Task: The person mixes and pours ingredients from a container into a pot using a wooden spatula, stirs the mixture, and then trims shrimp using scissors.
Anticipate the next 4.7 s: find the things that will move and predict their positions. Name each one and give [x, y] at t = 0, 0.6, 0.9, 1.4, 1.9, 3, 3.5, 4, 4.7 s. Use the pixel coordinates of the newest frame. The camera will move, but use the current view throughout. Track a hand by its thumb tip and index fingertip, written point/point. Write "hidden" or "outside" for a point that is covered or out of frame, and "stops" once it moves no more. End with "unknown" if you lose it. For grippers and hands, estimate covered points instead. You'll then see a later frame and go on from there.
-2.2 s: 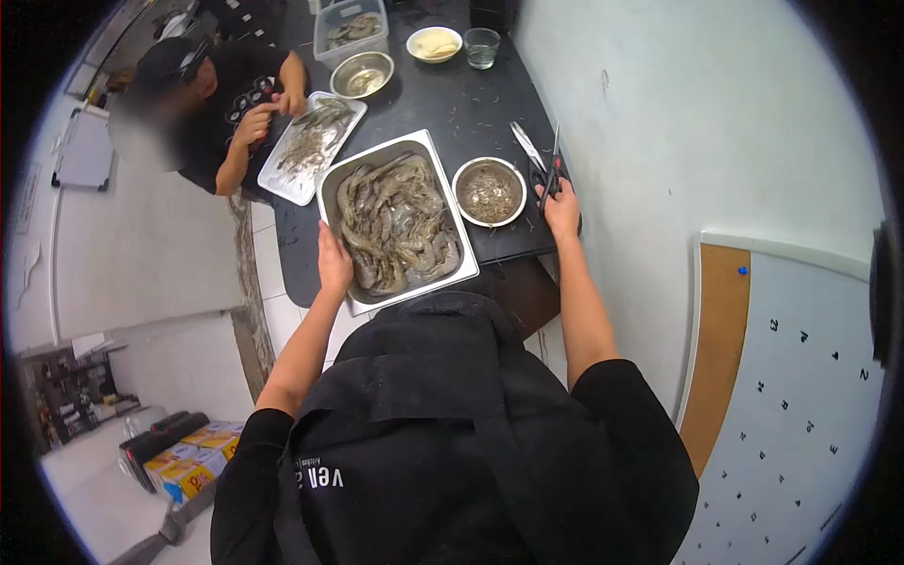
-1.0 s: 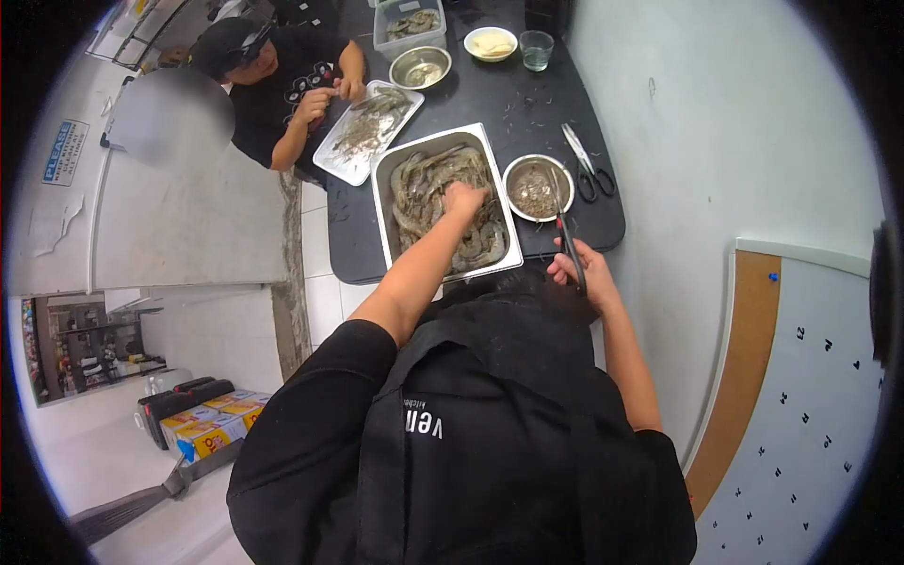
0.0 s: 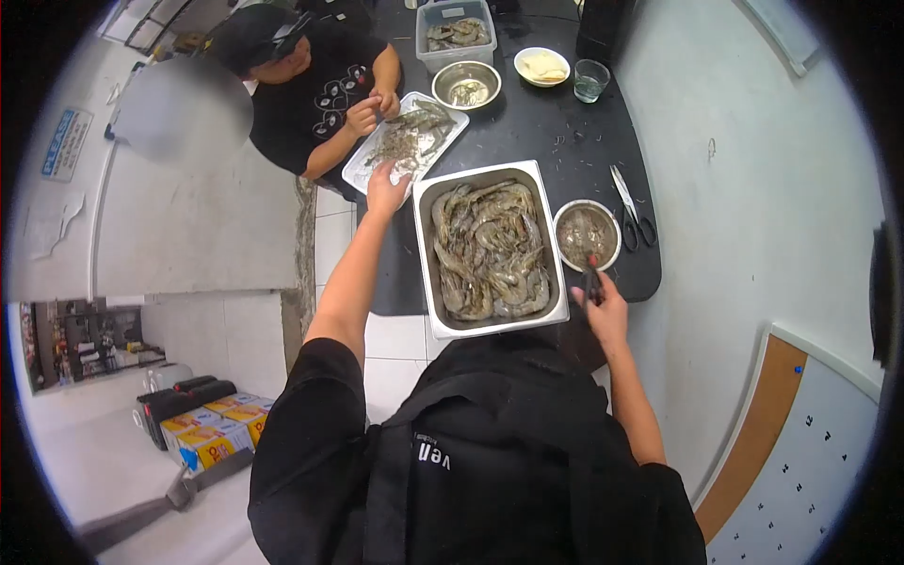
black scissors with red pivot: [592, 268] [622, 246] [631, 241] [637, 253] [640, 256] [641, 260] [640, 256] [624, 262] [640, 279]
pile of shrimp trimmings: [401, 145] [403, 149] [399, 161] [399, 165] [393, 158] [391, 178] stops
left hand: [406, 174]/[393, 160] [407, 159]/[405, 146] [396, 158]/[396, 152] [394, 159]/[394, 158] [420, 144]/[421, 141] [391, 155]/[394, 145] [379, 169]/[380, 166] [480, 221]/[481, 218] [532, 299]/[516, 291]
right hand: [575, 293]/[596, 273] [599, 263]/[620, 261] [609, 257]/[629, 256] [615, 268]/[633, 267] [618, 267]/[637, 268] [623, 268]/[639, 267] [620, 268]/[639, 265] [614, 278]/[626, 272] [629, 292]/[629, 280]

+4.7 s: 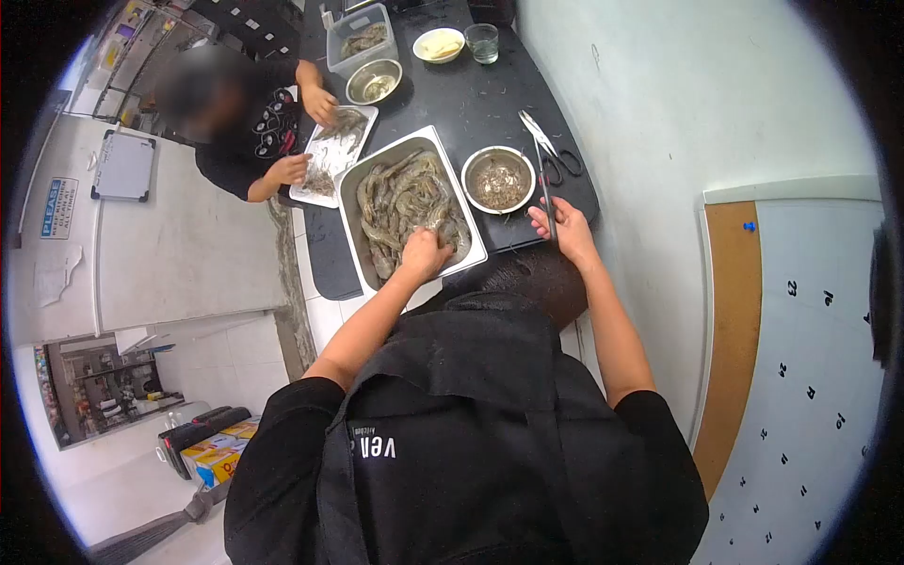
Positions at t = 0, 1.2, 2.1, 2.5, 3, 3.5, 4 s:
black scissors with red pivot: [545, 199] [526, 199] [510, 210] [517, 217] [523, 216] [518, 206] [515, 194]
raw grey shrimp: hidden [423, 211] [444, 170] [456, 174] [457, 175] [461, 172] [462, 161]
left hand: [451, 250]/[436, 246] [437, 221]/[423, 211] [445, 172]/[445, 163] [457, 179]/[459, 163] [461, 182]/[464, 167] [466, 180]/[472, 168] [472, 165]/[477, 157]
right hand: [531, 212]/[539, 205] [516, 223]/[526, 208] [511, 255]/[531, 219] [520, 258]/[538, 229] [524, 261]/[542, 229] [520, 249]/[537, 219] [517, 234]/[531, 208]

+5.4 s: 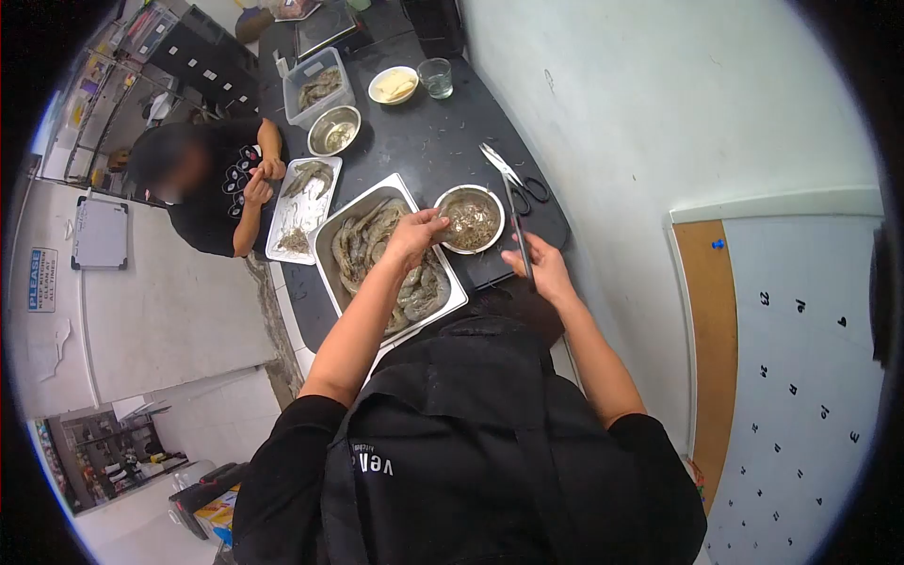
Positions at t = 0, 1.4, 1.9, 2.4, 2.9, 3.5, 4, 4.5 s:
black scissors with red pivot: [517, 229] [480, 260] [478, 256] [481, 251] [481, 257] [478, 250] stops
raw grey shrimp: [439, 223] [439, 207] [449, 206] [454, 206] [450, 204] [451, 205] stops
right hand: [503, 258]/[510, 240] [473, 284]/[482, 289] [466, 272]/[476, 297] [473, 265]/[475, 291] [472, 273]/[480, 299] [471, 263]/[474, 293] [474, 258]/[478, 290] [473, 255]/[482, 281]

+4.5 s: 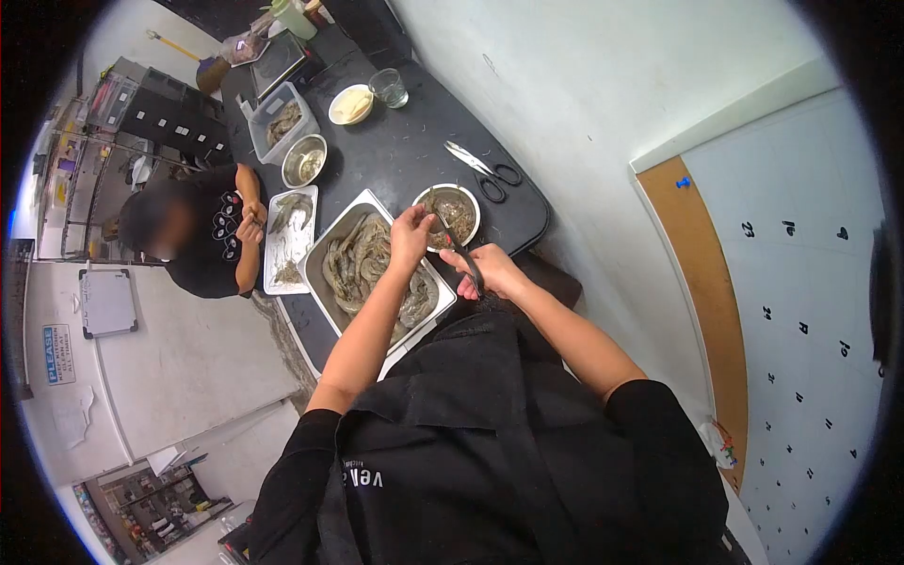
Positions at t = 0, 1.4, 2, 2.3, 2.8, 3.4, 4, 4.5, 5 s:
black scissors with red pivot: [453, 242] [451, 235] [457, 241] [453, 241] [450, 238] [460, 235] [463, 214] [442, 186] [440, 154]
raw grey shrimp: [427, 209] [425, 207] [424, 206] [421, 207] [425, 211] [427, 217] [407, 212] [393, 224] [383, 234]
left hand: [432, 216]/[424, 207] [428, 215]/[422, 203] [430, 215]/[426, 207] [426, 215]/[421, 205] [431, 220]/[424, 209] [430, 219]/[428, 214] [409, 213]/[409, 206] [395, 228]/[392, 213] [378, 234]/[373, 219]
right hand: [444, 253]/[461, 276] [443, 248]/[459, 278] [448, 260]/[465, 275] [443, 260]/[460, 276] [438, 257]/[459, 273] [450, 252]/[471, 268] [448, 241]/[463, 216] [446, 216]/[452, 190] [446, 191]/[449, 165]

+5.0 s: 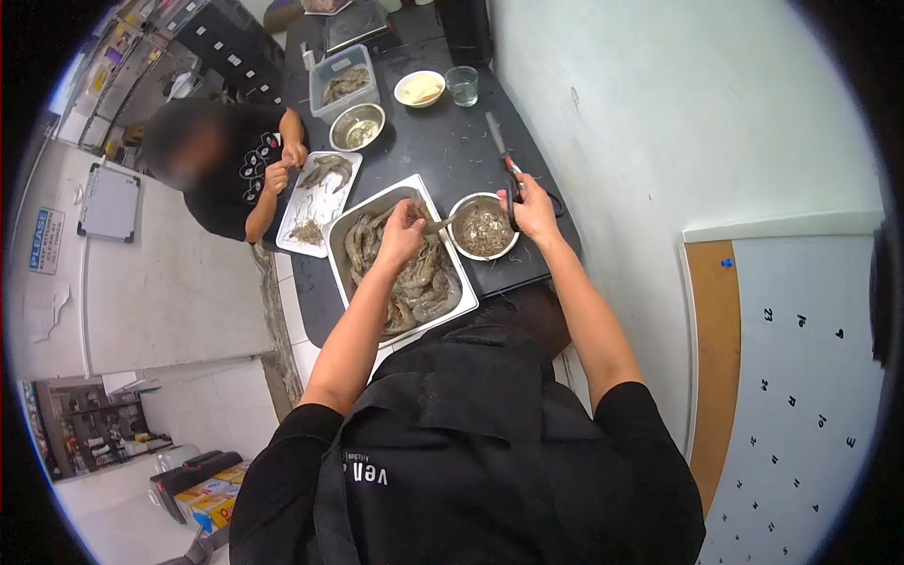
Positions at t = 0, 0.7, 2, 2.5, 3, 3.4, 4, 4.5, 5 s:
black scissors with red pivot: [507, 165] [484, 193] [504, 251] [513, 252] [517, 252] [520, 256] [518, 255] stops
raw grey shrimp: [428, 223] [433, 200] [458, 203] [470, 210] [476, 209] stops
left hand: [423, 222]/[423, 206] [431, 204]/[430, 186] [453, 200]/[455, 185] [465, 204]/[468, 190] [469, 202]/[473, 189] [473, 203]/[478, 192] stops
right hand: [502, 202]/[510, 178] [471, 231]/[480, 206] [501, 294]/[535, 248] [510, 296]/[543, 248] [513, 293]/[542, 254] [515, 294]/[541, 262] [510, 295]/[536, 266] [508, 294]/[529, 270] [506, 287]/[522, 267]

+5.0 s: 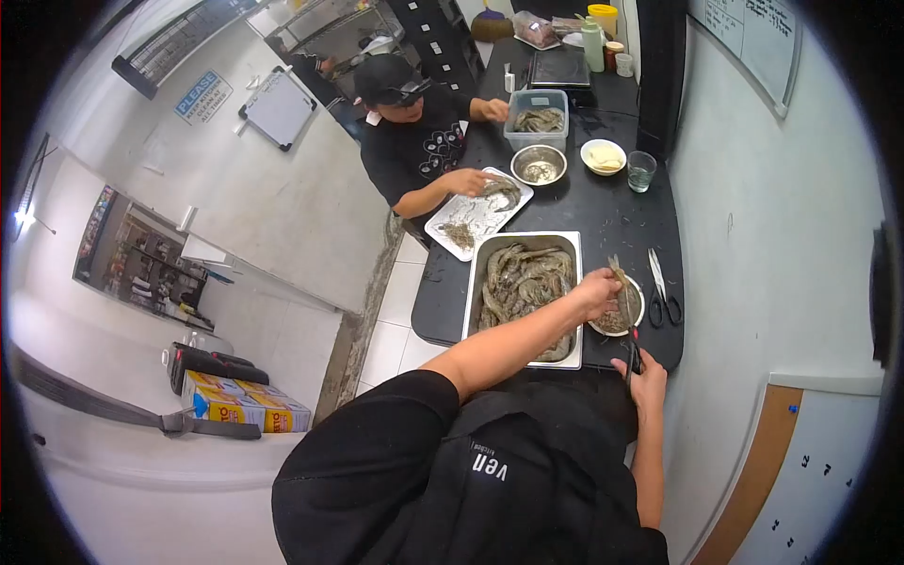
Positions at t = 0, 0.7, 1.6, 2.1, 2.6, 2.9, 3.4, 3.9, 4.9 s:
black scissors with red pivot: [633, 336] [632, 337] [626, 330] [636, 340] [629, 337] [621, 331] [609, 331] [607, 331] [611, 304]
raw grey shrimp: [621, 287] [618, 284] [609, 282] [601, 282] [588, 273] [560, 254] [502, 202] [509, 211] [594, 260]
left hand: [618, 281]/[623, 275] [616, 284]/[621, 276] [610, 288]/[611, 277] [595, 278]/[596, 266] [578, 260]/[578, 255] [546, 243]/[547, 243] [488, 201]/[492, 200] [494, 208]/[497, 206] [596, 267]/[598, 255]
right hand: [615, 361]/[633, 352] [617, 362]/[632, 363] [605, 356]/[630, 358] [615, 366]/[639, 359] [610, 355]/[627, 351] [609, 345]/[609, 351] [596, 346]/[601, 351] [592, 349]/[602, 349] [589, 331]/[611, 332]

